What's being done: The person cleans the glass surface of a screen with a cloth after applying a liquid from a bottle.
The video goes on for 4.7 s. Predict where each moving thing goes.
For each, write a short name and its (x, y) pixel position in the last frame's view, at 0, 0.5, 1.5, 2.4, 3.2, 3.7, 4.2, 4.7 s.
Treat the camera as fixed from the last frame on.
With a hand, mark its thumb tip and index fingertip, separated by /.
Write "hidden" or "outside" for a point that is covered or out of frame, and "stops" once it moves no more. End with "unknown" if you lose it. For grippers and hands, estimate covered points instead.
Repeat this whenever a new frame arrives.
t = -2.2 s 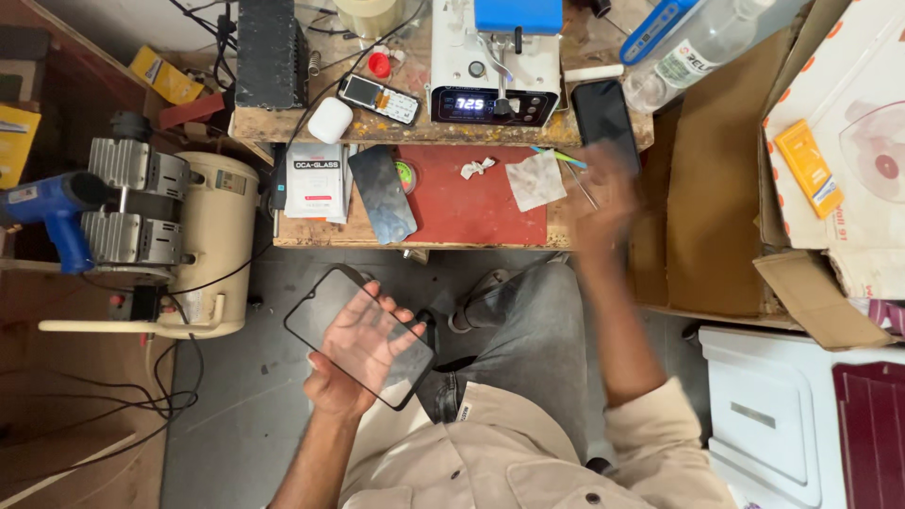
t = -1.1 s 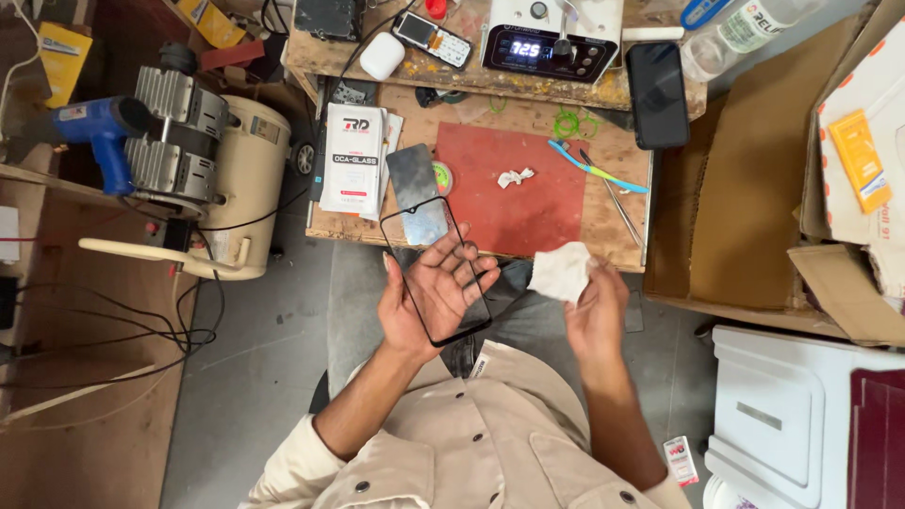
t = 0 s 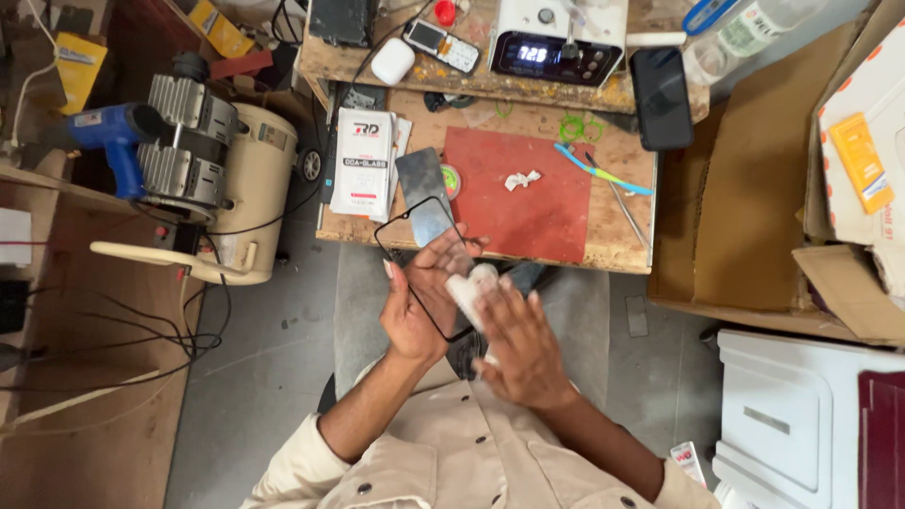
black-bordered phone screen glass: (434, 269) (444, 280) (436, 288) (451, 293) (479, 326) (473, 329) stops
white cleaning cloth: (471, 291) (473, 327) (454, 315) (493, 296) (512, 290) (553, 284) (560, 296) (541, 315)
left hand: (385, 262)/(462, 229) (397, 275)/(481, 243) (377, 273)/(470, 248) (459, 286)/(445, 293) (485, 317)/(460, 326) (475, 321)/(448, 327) stops
right hand: (466, 363)/(473, 302) (488, 313)/(478, 322) (523, 304)/(477, 311) (520, 303)/(500, 303) (518, 294)/(524, 292) (556, 289)/(556, 281) (553, 293)/(558, 288) (534, 300)/(536, 302)

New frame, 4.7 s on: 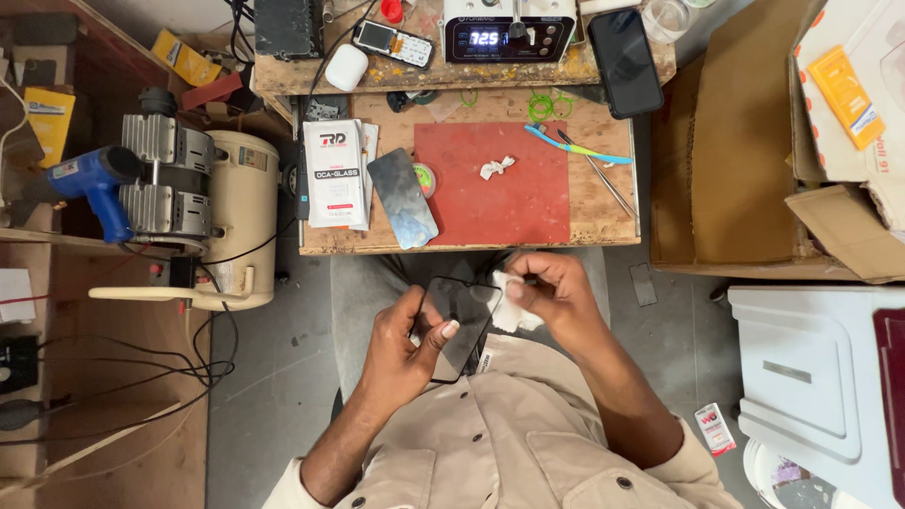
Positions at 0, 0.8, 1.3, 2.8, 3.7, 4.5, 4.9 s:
black-bordered phone screen glass: (454, 329) (449, 325) (435, 319) (437, 343) (434, 360) (474, 276) (510, 247)
white cleaning cloth: (512, 304) (485, 279) (469, 297) (509, 285) (498, 243) (566, 234) (594, 258)
left hand: (456, 320)/(427, 328) (449, 313)/(429, 322) (438, 307)/(421, 316) (437, 329)/(426, 334) (441, 341)/(436, 309) (486, 275)/(463, 281) (513, 235)/(510, 213)
right hand: (510, 287)/(513, 289) (486, 288)/(485, 288) (473, 295)/(474, 298) (522, 292)/(517, 284) (522, 256)/(504, 245) (564, 230)/(562, 218) (593, 255)/(590, 248)

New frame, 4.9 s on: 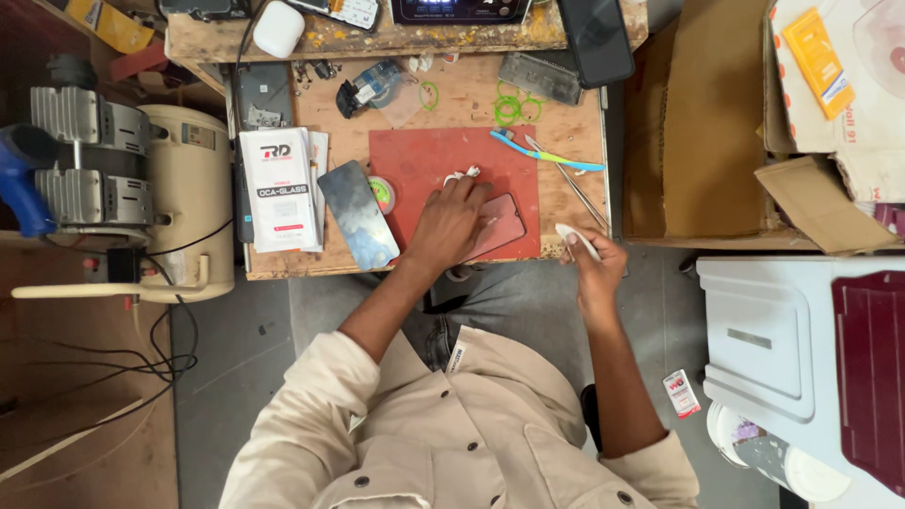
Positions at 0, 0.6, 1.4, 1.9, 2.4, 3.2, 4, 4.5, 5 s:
black-bordered phone screen glass: (484, 230) (468, 197) stops
white cleaning cloth: (573, 238) (428, 268) (499, 218) (439, 233) (518, 204) (516, 235) (526, 205) (539, 226) (581, 228)
left hand: (486, 218)/(481, 194) (363, 383)/(313, 333) (349, 328)/(283, 316) (348, 326)/(283, 315) (339, 323)/(288, 309) (332, 321)/(284, 308) (303, 91)/(288, 81) unknown
right hand: (571, 234)/(568, 227) (443, 290)/(448, 246) (460, 275)/(483, 224) (442, 277)/(453, 229) (461, 266)/(484, 218) (487, 273)/(514, 232) (538, 201)/(537, 190) (554, 219)/(555, 207) (596, 227)/(599, 220)

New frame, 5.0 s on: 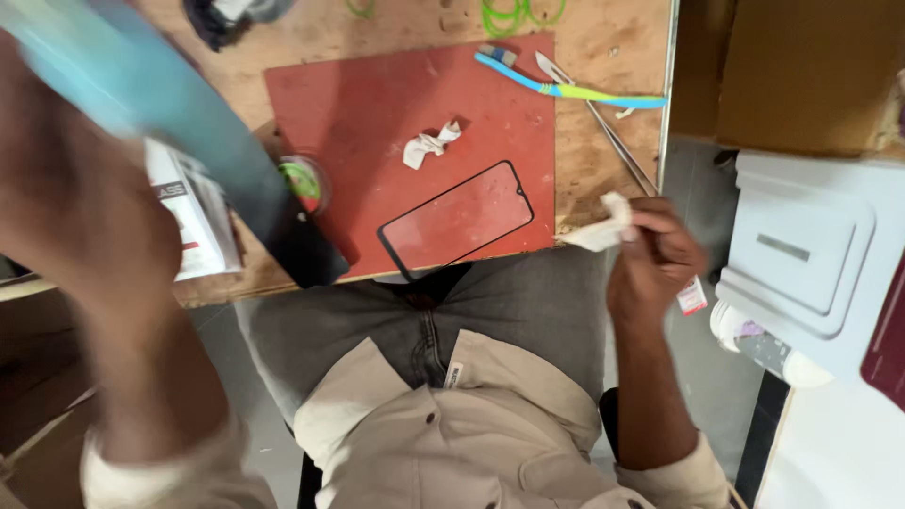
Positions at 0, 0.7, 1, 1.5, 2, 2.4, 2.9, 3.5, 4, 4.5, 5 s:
white cleaning cloth: (601, 226) (608, 245) (605, 253) (590, 249) (498, 228) (491, 241) (494, 235) (484, 237) (448, 264) (480, 245) (487, 234)
light blue needle-tip bottle: hidden (427, 296) (431, 297) (427, 302) (390, 333) (345, 351) (329, 358) stops
right hand: (622, 226)/(628, 217) (631, 237)/(629, 234) (622, 248)/(626, 243) (601, 247)/(606, 239) (496, 242)/(489, 223) (506, 241)/(494, 222) (498, 238)/(497, 223) (493, 250)/(490, 230) (490, 281)/(477, 238) (495, 267)/(489, 230) (490, 263)/(481, 224)

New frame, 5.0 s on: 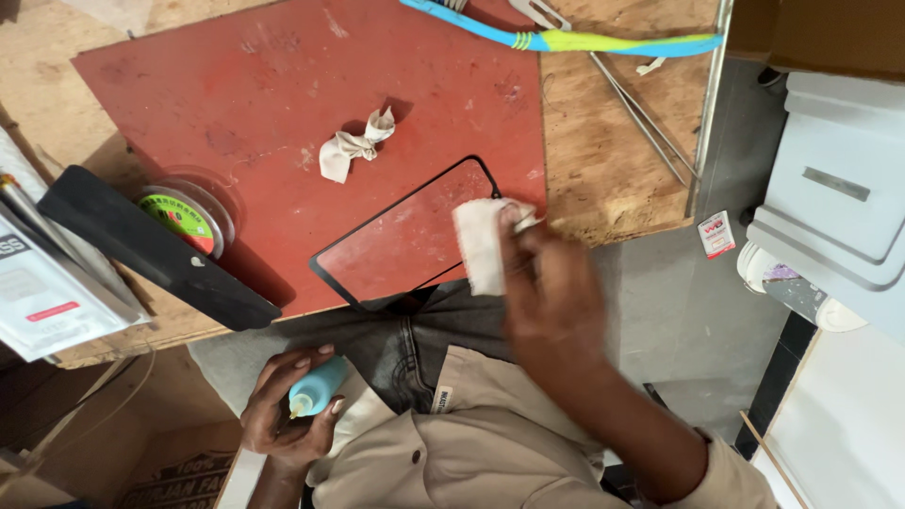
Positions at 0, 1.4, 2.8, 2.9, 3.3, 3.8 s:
white cleaning cloth: (488, 242) (462, 199) (414, 304) (469, 267) (422, 319) (546, 292)
light blue needle-tip bottle: (318, 387) (315, 392) (322, 401) (321, 401) (331, 392) (369, 374)
left hand: (341, 391)/(305, 359) (341, 392)/(306, 363) (350, 396)/(323, 370) (351, 397)/(323, 370) (361, 397)/(331, 357) (393, 399)/(372, 346)
right hand: (493, 274)/(479, 232) (478, 250)/(461, 189) (469, 317)/(423, 284) (503, 294)/(462, 255) (456, 351)/(430, 320) (550, 319)/(563, 303)

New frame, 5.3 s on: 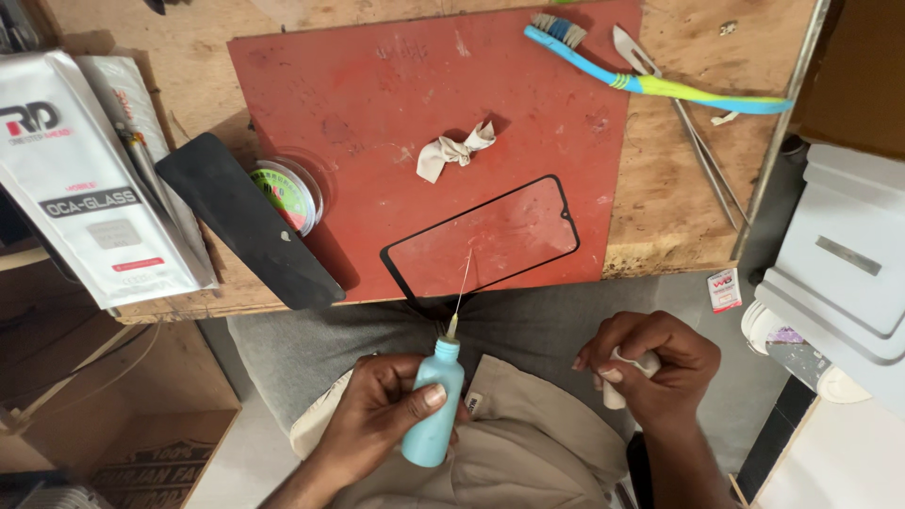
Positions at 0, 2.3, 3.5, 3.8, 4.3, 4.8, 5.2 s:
white cleaning cloth: (626, 375) (582, 303) (517, 405) (496, 405) (537, 496) (529, 429) (522, 401)
right hand: (606, 357)/(626, 360) (601, 327)/(612, 320) (547, 387)/(543, 378) (539, 378)/(526, 367) (593, 467)/(580, 494) (599, 397)/(581, 414) (554, 403)/(584, 382)

